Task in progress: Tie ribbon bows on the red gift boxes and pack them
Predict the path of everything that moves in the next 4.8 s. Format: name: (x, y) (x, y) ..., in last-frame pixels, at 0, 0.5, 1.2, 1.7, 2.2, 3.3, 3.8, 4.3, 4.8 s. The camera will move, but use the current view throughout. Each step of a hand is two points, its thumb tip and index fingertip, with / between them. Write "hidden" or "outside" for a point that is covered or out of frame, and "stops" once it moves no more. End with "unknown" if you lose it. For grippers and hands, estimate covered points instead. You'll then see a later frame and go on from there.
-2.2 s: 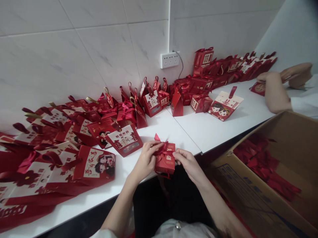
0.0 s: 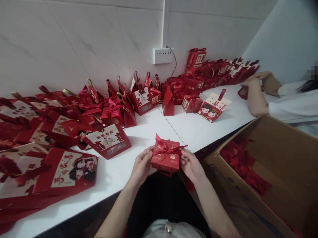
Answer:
small red gift box with red bow and cord handle: (165, 157) (169, 156) (180, 147) (186, 140) (187, 141) (184, 138) (184, 140) stops
left hand: (153, 150)/(157, 152) (157, 144)/(158, 149) (171, 132)/(168, 127) (179, 138)/(180, 125) (179, 137)/(187, 128) (182, 132)/(185, 125) (184, 133)/(185, 126) (186, 135)/(188, 132) (187, 134)/(184, 128)
right hand: (181, 151)/(188, 159) (185, 153)/(190, 160) (198, 152)/(192, 162) (194, 148)/(191, 159) (190, 144)/(188, 143) unknown

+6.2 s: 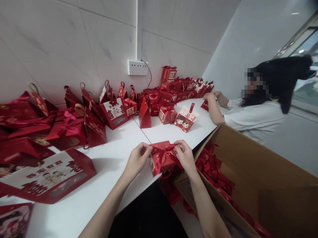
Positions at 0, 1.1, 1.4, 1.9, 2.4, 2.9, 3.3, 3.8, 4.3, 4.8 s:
left hand: (152, 147)/(151, 152) (154, 151)/(151, 160) (155, 145)/(149, 158) (152, 146)/(148, 158) (152, 147)/(147, 157) (154, 146)/(148, 156) (158, 147)/(150, 140) (162, 152)/(155, 141) stops
right hand: (174, 146)/(174, 145) (172, 148)/(172, 145) (172, 145)/(171, 146) (174, 146)/(175, 145) (177, 145)/(178, 146) (157, 165)/(150, 159) (164, 167)/(156, 165) (164, 170)/(158, 173) (183, 163)/(180, 167) (173, 166)/(173, 176)

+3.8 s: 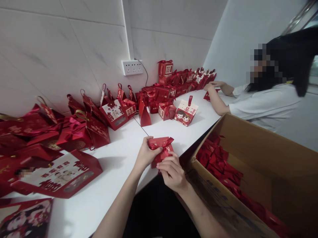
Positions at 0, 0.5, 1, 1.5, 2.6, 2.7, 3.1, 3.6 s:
left hand: (161, 148)/(153, 138) (162, 148)/(154, 140) (161, 147)/(153, 140) (148, 141)/(144, 148) (149, 145)/(147, 153) (149, 145)/(147, 153) (154, 147)/(150, 151) (153, 146)/(149, 152)
right hand: (162, 165)/(155, 168) (180, 157)/(178, 161) (171, 160)/(172, 170) (179, 138)/(178, 147) (173, 142)/(174, 149) (175, 142)/(174, 148) (145, 166)/(152, 150) (161, 161)/(155, 160)

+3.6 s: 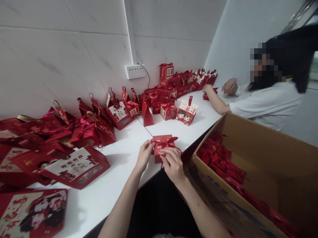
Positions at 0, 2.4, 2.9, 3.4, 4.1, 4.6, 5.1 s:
small red gift box with red bow and cord handle: (164, 148) (172, 163) (154, 218) (145, 204) (147, 211) (158, 209) (192, 165)
right hand: (162, 155)/(157, 155) (191, 164)/(154, 163) (176, 208)/(128, 224) (151, 227)/(171, 188) (162, 222)/(172, 187) (164, 231)/(182, 180) (216, 164)/(194, 162)

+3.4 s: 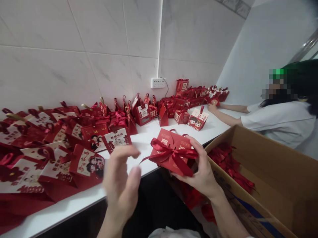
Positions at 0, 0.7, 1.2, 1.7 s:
small red gift box with red bow and cord handle: (173, 153) (176, 152) (180, 156) (201, 146)
right hand: (174, 171)/(191, 140) (181, 168)/(191, 142) (181, 176)/(196, 142) (219, 145)/(204, 143)

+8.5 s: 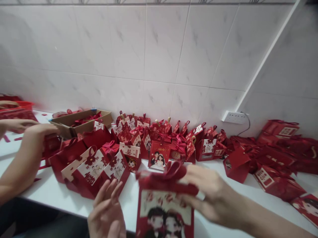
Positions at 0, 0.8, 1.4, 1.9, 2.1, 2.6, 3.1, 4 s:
large red gift box with cartoon couple: (165, 208) (138, 114) (136, 116) (136, 120) (136, 124) (133, 126) stops
red and white gift box with window: (176, 176) (176, 176) (176, 176) (176, 176) (176, 176) (176, 176) (176, 176) (186, 175)
dark red gift box with pink bow and gold emblem: (179, 147) (179, 147) (179, 147) (179, 147) (179, 147) (179, 147) (179, 150) (233, 226)
left hand: (116, 212)/(116, 203) (149, 203)/(154, 199) unknown
right hand: (180, 194)/(173, 185) (141, 107)/(143, 106) (138, 118)/(135, 114) (140, 116)/(139, 112) (139, 119)/(140, 115) (162, 119)/(161, 116) (181, 156)/(180, 144) (233, 237)/(238, 215)

